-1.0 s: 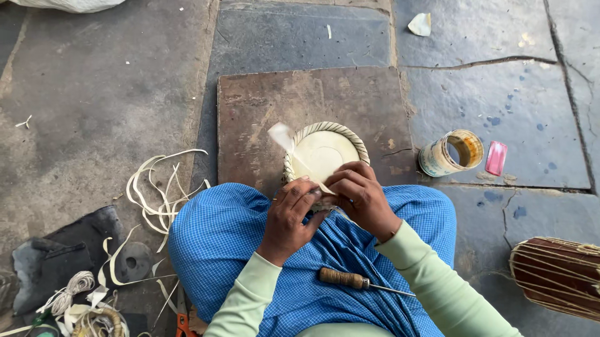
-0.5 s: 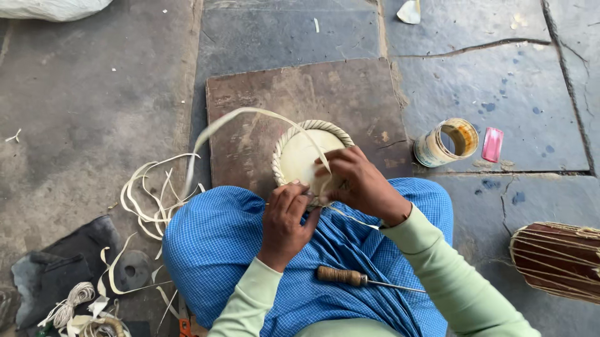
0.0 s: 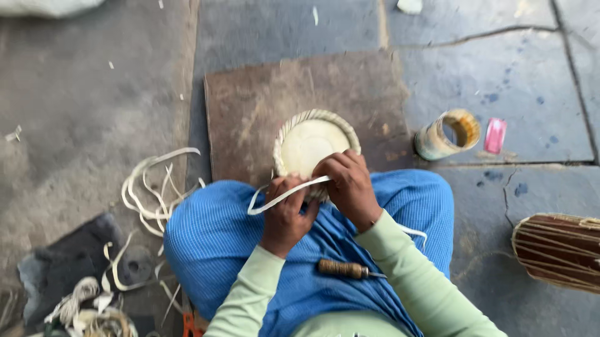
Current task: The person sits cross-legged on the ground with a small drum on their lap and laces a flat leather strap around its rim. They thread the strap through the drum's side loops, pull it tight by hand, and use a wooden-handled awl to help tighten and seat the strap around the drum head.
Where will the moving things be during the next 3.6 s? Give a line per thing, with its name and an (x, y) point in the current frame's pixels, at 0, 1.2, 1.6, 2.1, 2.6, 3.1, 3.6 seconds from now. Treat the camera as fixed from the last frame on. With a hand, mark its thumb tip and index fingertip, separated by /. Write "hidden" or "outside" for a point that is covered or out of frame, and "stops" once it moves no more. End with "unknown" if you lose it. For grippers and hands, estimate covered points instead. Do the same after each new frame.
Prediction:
small drum with cream head and braided rim: (316, 150) (314, 156) (321, 150) (323, 154) (320, 152) (322, 136) (315, 152)
flat cream leather lacing strap: (286, 194) (325, 131) (327, 106) (343, 96) (340, 93) (339, 88) (303, 81)
wooden-handled awl: (356, 271) (502, 124) (546, 110) (374, 104) (339, 103) (328, 127) (321, 142)
left hand: (316, 200)/(309, 182) (321, 174)/(315, 170) (320, 154)/(315, 150) (324, 160)/(318, 155) (322, 157)/(317, 153) (323, 152)/(325, 141) (299, 145)/(292, 134)
right hand: (318, 174)/(322, 171) (497, 120)/(528, 109) (526, 105)/(561, 91) (380, 105)/(395, 88) (362, 86)/(366, 76) (301, 121)/(290, 117) (360, 149)/(352, 145)

